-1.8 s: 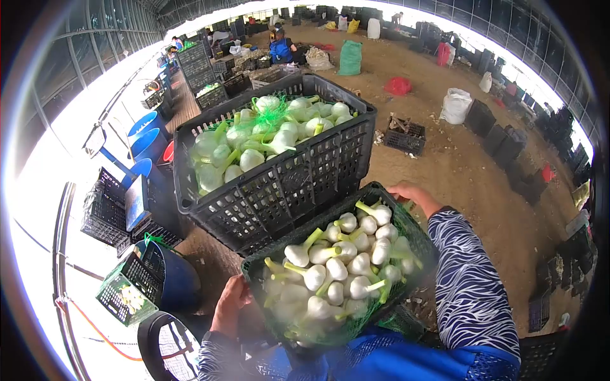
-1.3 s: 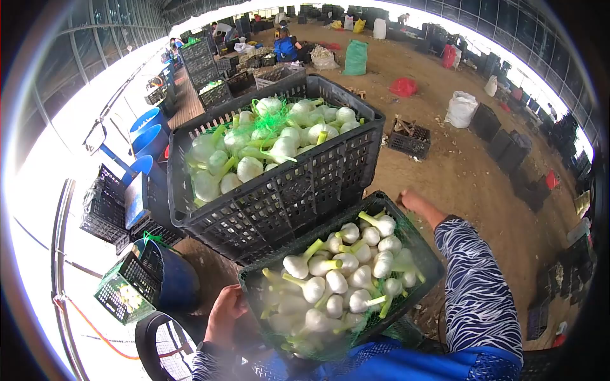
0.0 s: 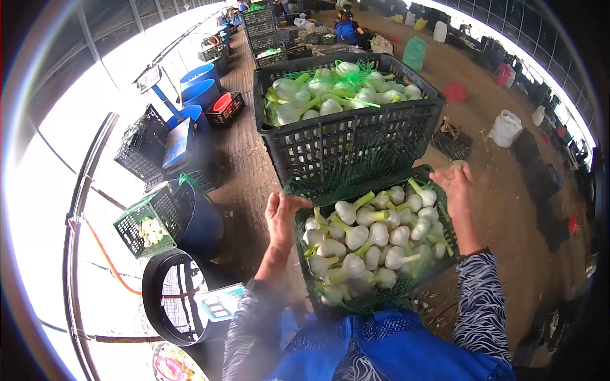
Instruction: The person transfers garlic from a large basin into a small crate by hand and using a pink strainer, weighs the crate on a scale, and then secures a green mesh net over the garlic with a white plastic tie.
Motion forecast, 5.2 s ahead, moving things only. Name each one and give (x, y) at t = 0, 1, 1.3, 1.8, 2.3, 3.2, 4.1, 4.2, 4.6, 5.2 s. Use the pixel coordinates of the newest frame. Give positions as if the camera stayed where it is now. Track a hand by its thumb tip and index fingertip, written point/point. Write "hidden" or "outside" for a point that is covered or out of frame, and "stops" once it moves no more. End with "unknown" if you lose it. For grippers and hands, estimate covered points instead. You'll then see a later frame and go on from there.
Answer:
green mesh net bag: (372, 233) (376, 247) (381, 243) (376, 243) (361, 253) (376, 235) (395, 231) stops
left hand: (283, 193)/(288, 198) (385, 216)/(384, 219) (387, 224)/(385, 221) (379, 256)/(375, 247) (322, 319)/(311, 275) (349, 243)/(346, 245) (382, 251)/(382, 208) (391, 248)/(390, 206) (381, 222)/(381, 206) (392, 231)/(390, 205)
right hand: (461, 164)/(454, 164) (413, 209)/(408, 191) (431, 275)/(453, 224) (376, 244)/(374, 218) (378, 243)/(377, 235) (379, 212)/(378, 207) (384, 219)/(386, 211) (385, 218)/(387, 209) (388, 209)/(386, 202) (378, 210)/(380, 202)

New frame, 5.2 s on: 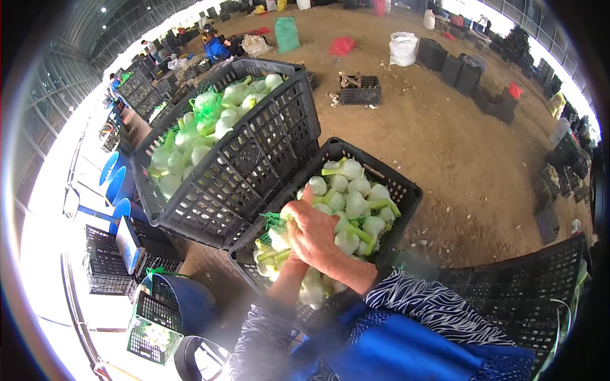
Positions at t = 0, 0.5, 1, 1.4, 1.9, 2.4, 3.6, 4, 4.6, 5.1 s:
green mesh net bag: (324, 227) (331, 222) (345, 211) (329, 225) (335, 229) (334, 228) (332, 223) (339, 219) (339, 224) (341, 226)
bundle of white plastic ties: (562, 319) (562, 319) (562, 319) (562, 319) (551, 255) (527, 253) hidden (403, 296) hidden hidden
left hand: (328, 224)/(311, 201) (325, 216)/(312, 197) (325, 213)/(325, 202) (314, 217)/(312, 210) (320, 220)/(319, 216) (319, 222)/(318, 216) (317, 222)/(313, 216) (323, 224)/(320, 213) (320, 222)/(317, 210) (318, 223)/(315, 206)
right hand: (293, 223)/(289, 216) (298, 247)/(291, 219) (502, 267)/(507, 255) (554, 291)/(550, 282) (471, 228)/(465, 235) (505, 257)/(500, 267) outside/(368, 370) (408, 285)/(401, 300) unknown

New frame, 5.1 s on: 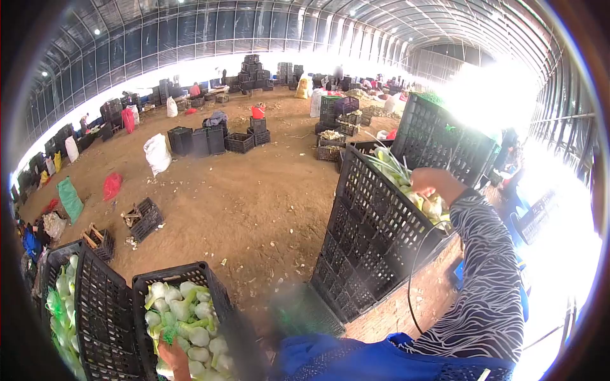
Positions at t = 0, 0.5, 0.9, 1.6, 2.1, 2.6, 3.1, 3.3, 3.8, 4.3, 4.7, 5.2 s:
green mesh net bag: (186, 329) (188, 333) (182, 325) (180, 338) (178, 335) (189, 341) (187, 331) (184, 334) (183, 336) (184, 337) (192, 339) (196, 334)
bundle of white plastic ties: (398, 171) (386, 167) stops
single white plastic tie: hidden hidden hidden (166, 286) (200, 290) outside outside outside outside outside (142, 310) (145, 321)
left hand: (171, 339)/(160, 330) (175, 339)/(166, 332) (173, 340)/(164, 333) (171, 337)/(167, 332) (167, 339)/(161, 335) (174, 340)/(169, 340) (185, 333)/(178, 333) (185, 333)/(176, 335) (184, 333)/(174, 327) (185, 333)/(175, 327) (172, 342)/(165, 336) (174, 340)/(171, 339)
right hand: (416, 188)/(419, 187) (333, 143)/(346, 135) (163, 366)/(141, 364) (165, 296)/(163, 298) (191, 319)/(188, 317) outside outside outside outside outside (153, 312)/(158, 310) (191, 376)/(188, 378)

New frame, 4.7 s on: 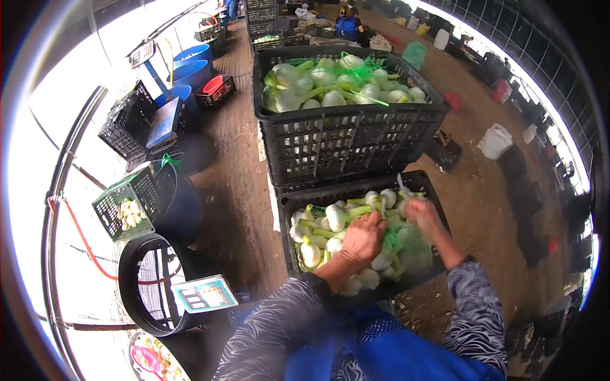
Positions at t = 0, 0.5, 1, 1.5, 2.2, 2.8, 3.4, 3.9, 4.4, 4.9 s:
single white plastic tie: (404, 193) (396, 200) (386, 207) (367, 204) (371, 230) (381, 218) hidden hidden hidden hidden
left hand: (379, 236)/(384, 226) (375, 231)/(374, 226) (364, 222)/(368, 223) (369, 226)/(366, 229) (353, 216)/(359, 221) (363, 212)/(360, 207) (375, 236)/(380, 232) (370, 222)/(371, 219) (372, 231)/(373, 225) (381, 229)/(383, 225)
right hand: (406, 209)/(408, 214) (344, 261)/(340, 256) (379, 212)/(371, 219) (367, 218)/(365, 209) (381, 231)/(386, 232) (389, 224)/(385, 228) (384, 228)/(379, 220) (390, 229)/(384, 226) (388, 239)/(386, 237) (394, 228)/(388, 222)

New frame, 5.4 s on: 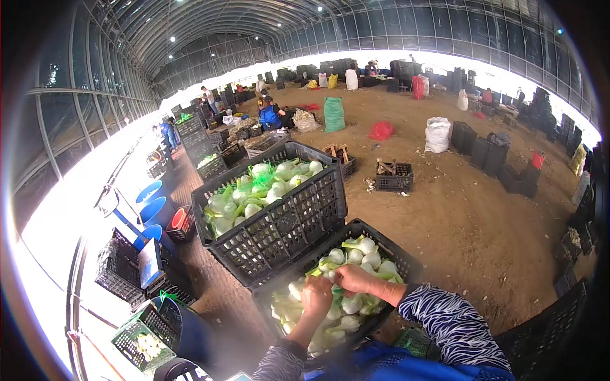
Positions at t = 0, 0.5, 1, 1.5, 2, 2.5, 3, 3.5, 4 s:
single white plastic tie: (334, 284) (333, 288) (336, 297) stops
left hand: (329, 284)/(327, 282) (334, 310)/(332, 307) (328, 321)/(326, 296) (335, 333)/(333, 304) (223, 359)/(208, 344) outside/(246, 374) outside/(275, 369) (269, 345)/(275, 338) (286, 338)/(269, 331)
right hand: (338, 282)/(336, 283) (337, 278)/(339, 276) (343, 272)/(342, 266) (340, 314)/(321, 296) (394, 277)/(397, 257) (351, 304)/(361, 279) (348, 304)/(362, 279) (346, 307)/(361, 280) (348, 309)/(365, 283)

